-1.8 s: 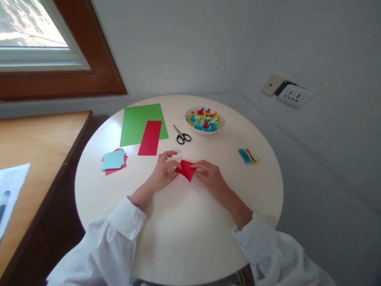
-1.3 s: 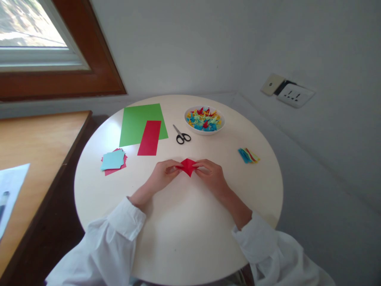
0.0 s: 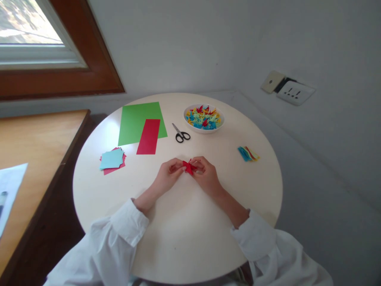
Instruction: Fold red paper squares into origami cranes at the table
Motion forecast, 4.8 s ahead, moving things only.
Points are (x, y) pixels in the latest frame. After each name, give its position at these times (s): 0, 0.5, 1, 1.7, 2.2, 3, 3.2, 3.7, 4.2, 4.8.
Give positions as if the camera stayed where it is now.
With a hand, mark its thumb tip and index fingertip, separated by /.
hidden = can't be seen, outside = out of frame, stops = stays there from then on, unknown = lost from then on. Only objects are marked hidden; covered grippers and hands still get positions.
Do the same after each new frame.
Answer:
right hand: (186, 169)/(191, 164) (184, 170)/(187, 157) (187, 165)/(190, 158) (187, 165)/(190, 159) (187, 166)/(187, 166) (189, 163)/(189, 165) (189, 163)/(188, 165) (189, 163)/(188, 165) stops

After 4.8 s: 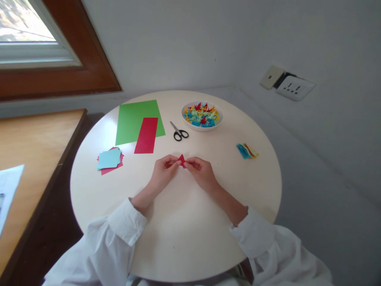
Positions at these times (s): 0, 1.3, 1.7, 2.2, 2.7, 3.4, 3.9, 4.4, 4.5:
small folded red origami paper: (182, 160) (179, 168) (180, 173) (185, 171) (184, 170) (190, 169) (183, 163) stops
left hand: (182, 161)/(181, 163) (183, 174)/(179, 169) (182, 179)/(178, 173) (185, 178)/(185, 177) (182, 175)/(182, 174) (189, 174)/(186, 172) (184, 161)/(183, 158) (183, 161)/(182, 161) (184, 162)/(183, 164)
right hand: (184, 164)/(183, 164) (184, 169)/(186, 165) (182, 175)/(183, 173) (185, 172)/(186, 173) (185, 173)/(185, 174) (185, 169)/(188, 173) (190, 166)/(186, 154) (184, 169)/(182, 163) (184, 169)/(182, 164)

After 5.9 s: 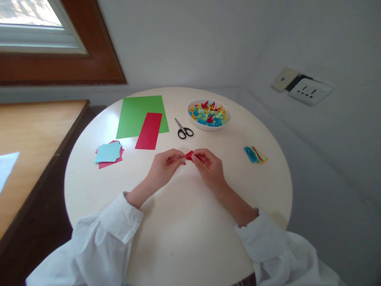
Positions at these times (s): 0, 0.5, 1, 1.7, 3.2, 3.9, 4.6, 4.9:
left hand: (186, 159)/(185, 159) (187, 161)/(186, 161) (186, 160)/(187, 162) (185, 160)/(187, 160) (190, 160)/(189, 162) (189, 161)/(190, 163) stops

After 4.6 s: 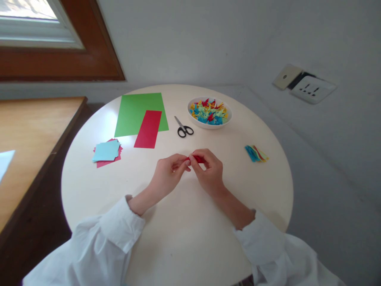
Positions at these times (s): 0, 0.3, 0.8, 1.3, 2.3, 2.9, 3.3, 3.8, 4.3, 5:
small folded red origami paper: (196, 159) (197, 159) (196, 160) (190, 157) (181, 158) (180, 157) (178, 159) stops
left hand: (190, 161)/(191, 163) (190, 161)/(190, 165) (190, 161)/(189, 165) (185, 159)/(183, 165) (181, 161)/(185, 157) (179, 159)/(185, 156) (182, 159)/(183, 158) (181, 157)/(182, 159) (183, 158)/(181, 159) (183, 160)/(180, 160)

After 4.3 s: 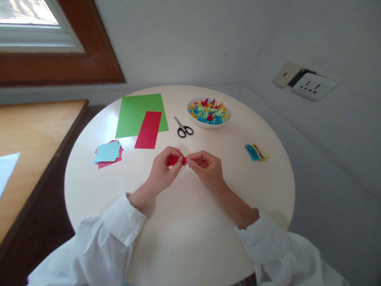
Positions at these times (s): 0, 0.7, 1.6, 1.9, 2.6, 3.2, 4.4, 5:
small folded red origami paper: (177, 160) (177, 160) (177, 162) (178, 160) (178, 160) (177, 160) (184, 155) (186, 156)

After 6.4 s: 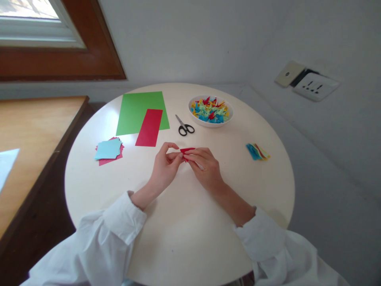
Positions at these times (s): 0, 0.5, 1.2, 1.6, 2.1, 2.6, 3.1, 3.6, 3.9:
left hand: (185, 155)/(177, 150) (182, 155)/(175, 149) (185, 160)/(184, 154) (185, 163)/(188, 155) (185, 160)/(183, 153) (186, 159)/(183, 154) (187, 157)/(182, 156) (188, 156)/(182, 153) (187, 156)/(186, 153)
right hand: (186, 158)/(181, 158) (190, 159)/(181, 162) (190, 156)/(188, 157) (189, 160)/(191, 161) (190, 158)/(189, 159) (188, 159)/(187, 159) (186, 159)/(189, 158) (184, 160)/(188, 156) (183, 160)/(187, 162)

